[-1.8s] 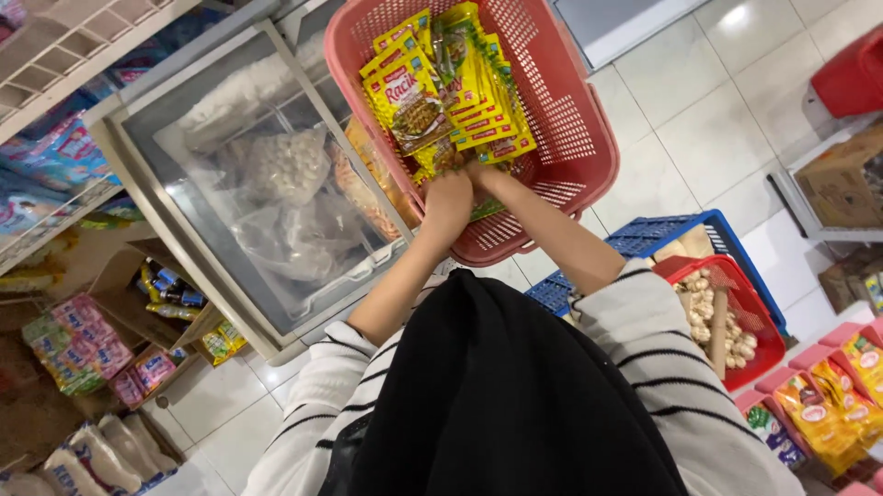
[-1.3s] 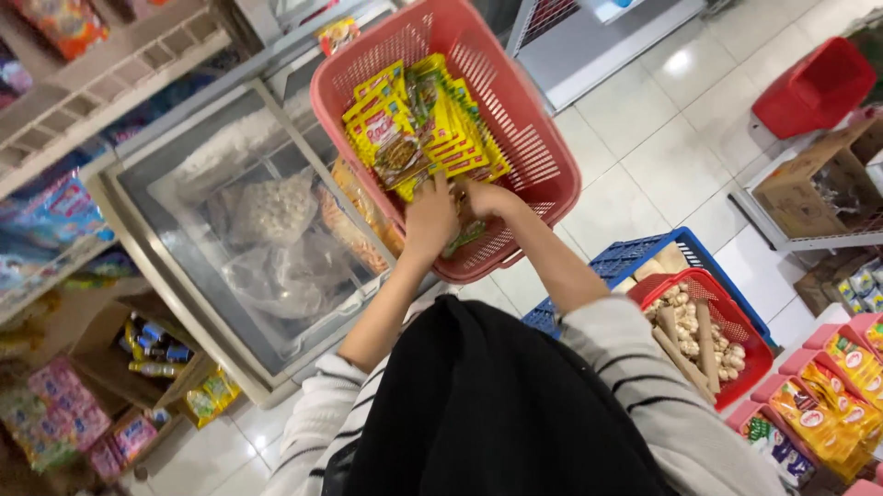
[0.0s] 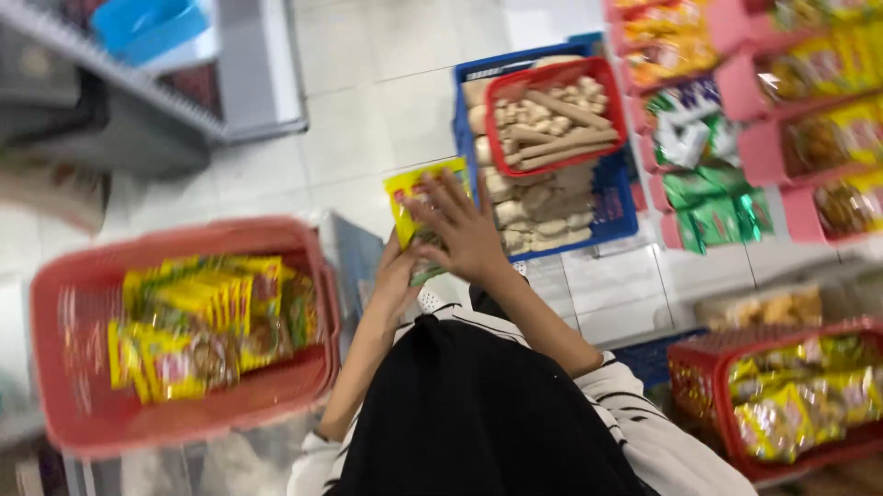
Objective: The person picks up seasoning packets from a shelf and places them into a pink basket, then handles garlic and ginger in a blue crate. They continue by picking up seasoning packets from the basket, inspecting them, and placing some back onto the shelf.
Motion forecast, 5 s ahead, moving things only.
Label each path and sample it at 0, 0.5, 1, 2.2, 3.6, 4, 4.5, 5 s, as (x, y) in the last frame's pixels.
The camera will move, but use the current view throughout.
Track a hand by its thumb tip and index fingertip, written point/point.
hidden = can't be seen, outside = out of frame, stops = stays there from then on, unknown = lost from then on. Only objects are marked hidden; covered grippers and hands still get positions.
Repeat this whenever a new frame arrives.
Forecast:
yellow-green Racik seasoning packet: (428, 200) (637, 204) (777, 86) outside hidden hidden hidden hidden
yellow-brown Racik seasoning packet: (182, 364) (182, 364) (182, 364) (182, 364) (182, 364) (260, 420) (246, 474) (441, 393)
left hand: (421, 245)/(413, 210) (576, 233)/(578, 214) (669, 120)/(663, 115) (682, 109)/(686, 76) (261, 335)/(249, 335) (286, 389)/(272, 395) (320, 433)/(317, 454) (451, 349)/(468, 370)
right hand: (414, 248)/(409, 198) (621, 200)/(623, 176) (736, 136)/(749, 109) (736, 43)/(764, 19) (267, 299)/(258, 293) (263, 403)/(231, 405) (264, 439)/(256, 447) (426, 369)/(428, 384)

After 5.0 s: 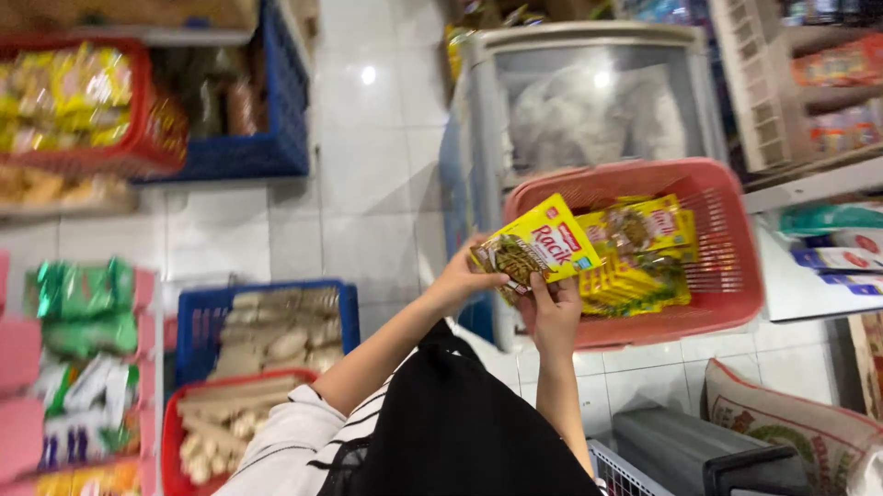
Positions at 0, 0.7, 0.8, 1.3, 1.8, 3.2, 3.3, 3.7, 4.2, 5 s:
yellow-brown Racik seasoning packet: (535, 249) (298, 345) (267, 342) (178, 327) (114, 218) outside stops
yellow-brown Racik seasoning packet: (646, 227) (646, 227) (646, 227) (646, 227) (646, 227) (646, 227) (646, 227) (646, 227) (724, 160) (676, 153)
left hand: (504, 278)/(496, 244) (310, 343)/(330, 314) (287, 335)/(307, 314) (213, 329)/(239, 305) (167, 261)/(129, 257) (307, 268)/(309, 250) (322, 276)/(326, 259) (379, 283)/(387, 268) (587, 231)/(600, 220) (636, 202)/(631, 194)
right hand: (538, 277)/(542, 261) (346, 329)/(340, 294) (314, 317)/(321, 275) (230, 312)/(204, 274) (199, 216)/(191, 207) (338, 253)/(332, 235) (360, 261)/(357, 242) (476, 238)/(476, 223) (665, 190)/(673, 185) (672, 163)/(667, 150)

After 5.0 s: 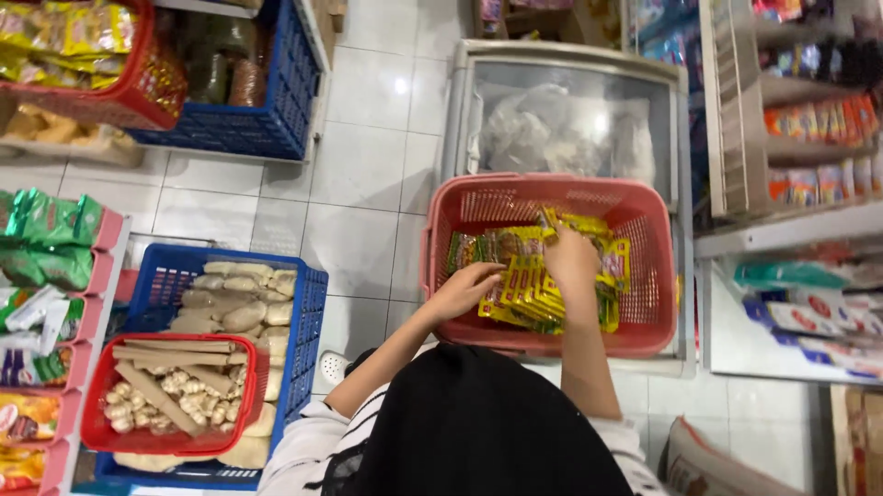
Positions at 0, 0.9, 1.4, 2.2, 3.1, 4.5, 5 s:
yellow-brown Racik seasoning packet: (563, 230) (248, 350) (152, 344) outside outside outside outside
left hand: (496, 278)/(502, 265) (238, 352)/(282, 331) (134, 361)/(179, 330) (80, 198)/(57, 187) (29, 134)/outside (277, 316)/(283, 297) (391, 330)/(405, 316)
right hand: (551, 241)/(552, 226) (199, 397)/(190, 376) (209, 320)/(200, 294) (79, 142)/(61, 140) outside (344, 292)/(337, 282) (509, 360)/(509, 349)

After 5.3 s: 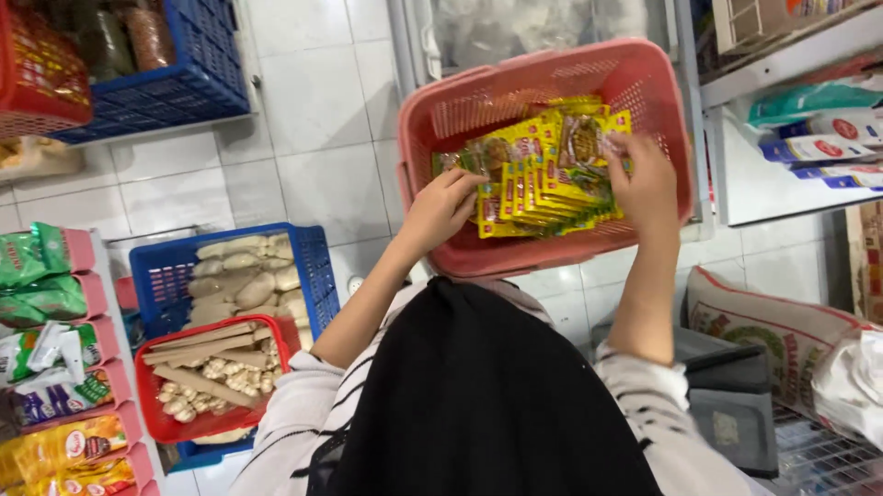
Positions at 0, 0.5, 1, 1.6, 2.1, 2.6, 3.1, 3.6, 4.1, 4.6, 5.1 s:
yellow-brown Racik seasoning packet: (593, 139) (587, 125) (564, 92) (353, 242) (255, 408) (175, 447) outside (16, 483) outside outside outside
left hand: (472, 198)/(482, 181) (508, 190)/(507, 176) (495, 172)/(503, 167) (334, 261)/(356, 238) (265, 377)/(284, 354) (208, 433)/(235, 408) outside/(154, 464) outside/(49, 445) outside outside outside
right hand: (609, 157)/(611, 141) (562, 154)/(581, 137) (584, 106)/(576, 90) (394, 301)/(375, 270) (233, 391)/(214, 377) (127, 416)/(128, 408) outside (58, 356)/(57, 355) outside outside outside

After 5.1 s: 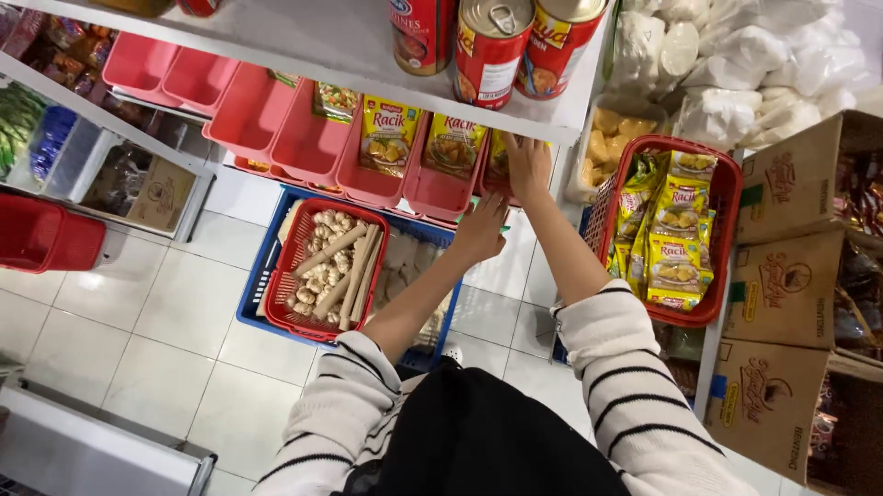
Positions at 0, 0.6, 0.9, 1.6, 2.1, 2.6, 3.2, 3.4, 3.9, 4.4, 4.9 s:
left hand: (496, 235)/(503, 198) (507, 275)/(522, 241) (441, 351)/(462, 331) outside outside outside outside outside outside outside outside
right hand: (516, 151)/(505, 128) (529, 250)/(541, 224) (489, 387)/(500, 374) outside outside outside outside outside outside outside outside

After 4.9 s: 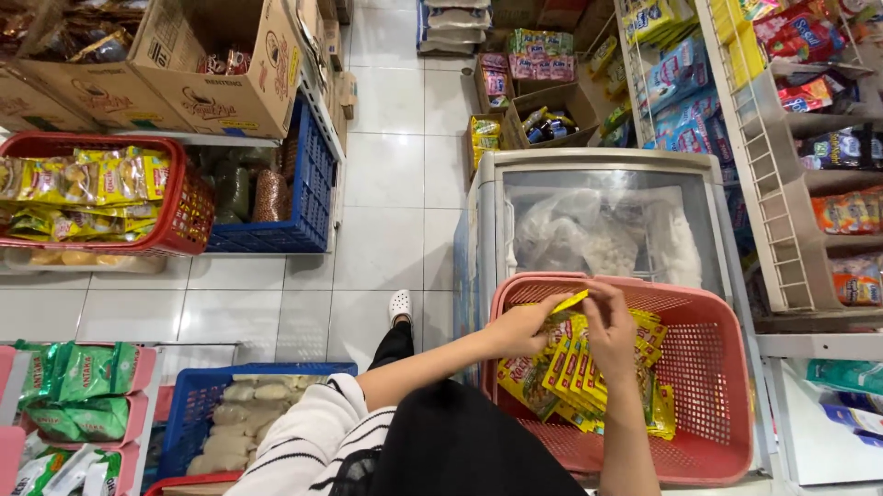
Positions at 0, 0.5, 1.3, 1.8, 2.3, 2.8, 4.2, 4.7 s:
yellow-green Racik seasoning packet: (566, 306) (559, 322) (571, 328) (473, 246) (289, 316) (199, 465) outside outside
left hand: (544, 334)/(569, 290) (529, 315)/(560, 288) (550, 341)/(558, 339) (455, 266)/(477, 261) (317, 362)/(317, 330) outside/(210, 477) outside outside
right hand: (586, 301)/(587, 285) (587, 320)/(586, 305) (603, 312)/(608, 313) (596, 324)/(627, 304) (499, 344)/(504, 334) outside outside outside

